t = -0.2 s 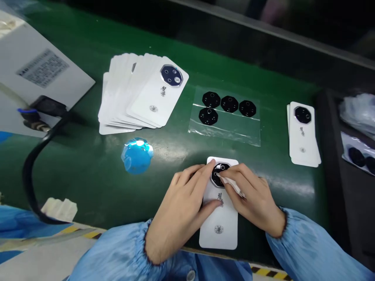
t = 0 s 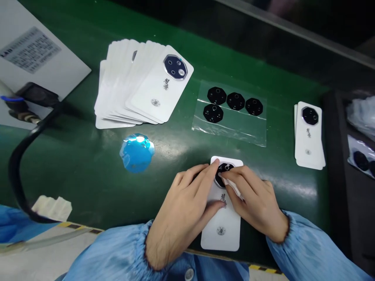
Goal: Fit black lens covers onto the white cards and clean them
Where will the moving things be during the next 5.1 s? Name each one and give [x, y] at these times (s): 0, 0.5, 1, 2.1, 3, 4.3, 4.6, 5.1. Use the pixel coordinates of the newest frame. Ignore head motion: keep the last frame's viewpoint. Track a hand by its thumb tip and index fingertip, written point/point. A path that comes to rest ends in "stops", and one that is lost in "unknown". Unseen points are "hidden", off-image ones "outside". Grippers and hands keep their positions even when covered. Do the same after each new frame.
black octagonal lens cover: [213, 113] [213, 113] [213, 113] [213, 113] [213, 113] [216, 109] [232, 161] [233, 181]
small white cleaning cloth: [234, 187] [245, 191] [257, 194] [277, 178] [286, 172] [274, 133] [286, 150] [263, 206]
left hand: [221, 200]/[220, 161] [220, 200]/[219, 160] [220, 199]/[219, 160] [218, 199]/[217, 160] [219, 136]/[218, 123] [227, 120]/[216, 102] [233, 175]/[236, 145] [226, 191]/[240, 166]
right hand: [230, 182]/[222, 175] [237, 182]/[220, 175] [247, 187]/[237, 181] [262, 172]/[257, 170] [274, 166]/[268, 163] [264, 126]/[259, 127] [274, 143]/[267, 142] [254, 200]/[246, 202]

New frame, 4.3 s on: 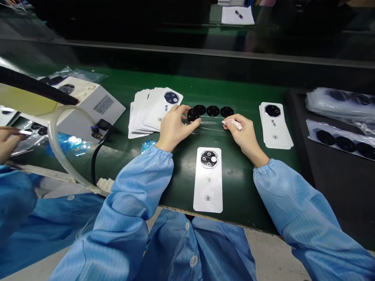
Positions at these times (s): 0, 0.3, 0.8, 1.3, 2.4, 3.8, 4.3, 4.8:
black octagonal lens cover: [193, 116] [202, 142] [208, 157] [208, 156] [209, 155] [209, 154] [207, 156] [208, 157]
small white cleaning cloth: [234, 124] [239, 132] [232, 173] [225, 173] [225, 174] [225, 173] [228, 167] [232, 160]
left hand: [200, 120]/[193, 112] [204, 150]/[205, 133] [206, 166]/[212, 147] [206, 165]/[213, 148] [206, 163]/[214, 145] [206, 162]/[215, 138] [207, 164]/[212, 141] [204, 170]/[206, 144]
right hand: [226, 120]/[224, 122] [231, 129]/[227, 129] [228, 171]/[219, 171] [227, 172]/[219, 171] [226, 171]/[220, 172] [227, 170]/[219, 172] [225, 175]/[212, 175] [210, 172]/[205, 173]

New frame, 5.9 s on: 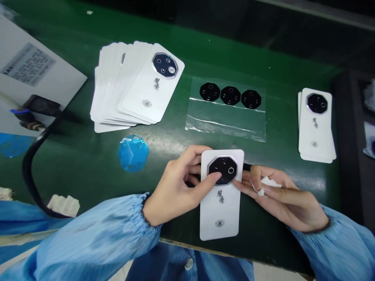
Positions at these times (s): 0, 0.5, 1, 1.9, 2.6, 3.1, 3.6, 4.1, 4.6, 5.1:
white phone back card: [221, 195] [218, 195] [227, 198] hidden [308, 123] stops
white phone back card: [154, 84] [154, 84] [154, 84] [154, 84] [154, 84] [155, 82] [214, 150] [229, 211] [227, 209] [224, 207]
black octagonal lens cover: [223, 170] [222, 171] [224, 156] hidden [318, 105] stops
small white cleaning cloth: [268, 184] [265, 185] [291, 197] hidden outside [292, 126] [317, 151] [281, 184] [228, 223] [212, 230]
blue protective film: [165, 65] [165, 65] [165, 65] [165, 65] [165, 65] [166, 56] [223, 116] [224, 175] [222, 172] [220, 171]
left hand: [220, 176]/[216, 157] [209, 166]/[214, 156] [218, 151]/[221, 143] unknown
right hand: [259, 185]/[261, 191] [262, 188]/[261, 193] [296, 196]/[302, 201] unknown

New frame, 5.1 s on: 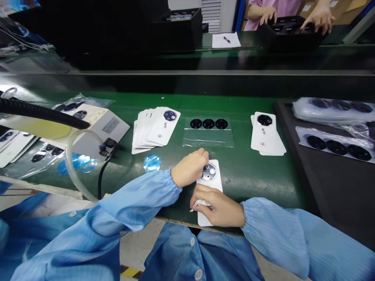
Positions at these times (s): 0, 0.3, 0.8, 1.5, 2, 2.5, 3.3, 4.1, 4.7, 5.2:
small white cleaning cloth: [201, 205] [202, 205] [202, 205] [222, 189] [229, 185] [228, 185] hidden [238, 189] [234, 185] [236, 170]
blue protective film: [209, 172] [208, 172] [209, 172] [208, 175] [212, 178] [211, 178] [212, 188] [152, 164] stops
left hand: [203, 161]/[206, 165] [200, 164]/[206, 168] [200, 172]/[201, 176] [205, 184]/[208, 181] [205, 183]/[210, 185] [204, 183]/[210, 184] [206, 200]/[212, 204] [147, 165]/[150, 162] [217, 199]/[211, 166] [218, 200]/[212, 166]
right hand: [196, 206]/[193, 210] [196, 208]/[194, 213] [196, 207]/[194, 212] [211, 192]/[209, 197] [230, 185]/[224, 190] [231, 184]/[223, 188] [235, 191]/[215, 178] [229, 189]/[226, 193] [232, 185]/[227, 189] [227, 172]/[227, 175]

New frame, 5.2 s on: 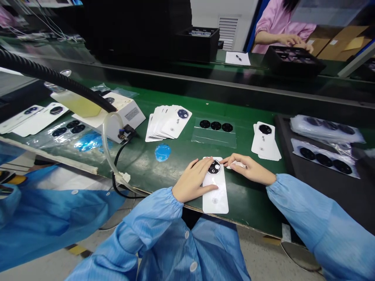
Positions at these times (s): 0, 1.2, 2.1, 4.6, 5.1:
white phone back card: [215, 185] [215, 185] [213, 181] [46, 204] [48, 201]
small white cleaning cloth: [237, 165] [228, 176] [232, 169] hidden hidden
left hand: [218, 189]/[216, 160] [219, 189]/[216, 160] [218, 185]/[212, 149] outside/[5, 198] outside/[11, 193]
right hand: [230, 165]/[229, 169] [229, 176]/[226, 179] [229, 165]/[229, 168] unknown

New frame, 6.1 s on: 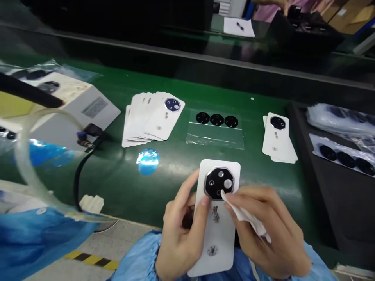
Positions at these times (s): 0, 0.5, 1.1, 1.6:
white phone back card: [216, 217] [220, 207] [220, 214] [221, 224]
small white cleaning cloth: [247, 216] [236, 207] [238, 210] [276, 210]
left hand: [207, 196]/[200, 168] [208, 203]/[206, 175] [209, 204]/[197, 176] [212, 195]/[202, 171]
right hand: [236, 202]/[226, 198] [238, 201]/[224, 190] [239, 198]/[222, 195] [254, 200]/[250, 199]

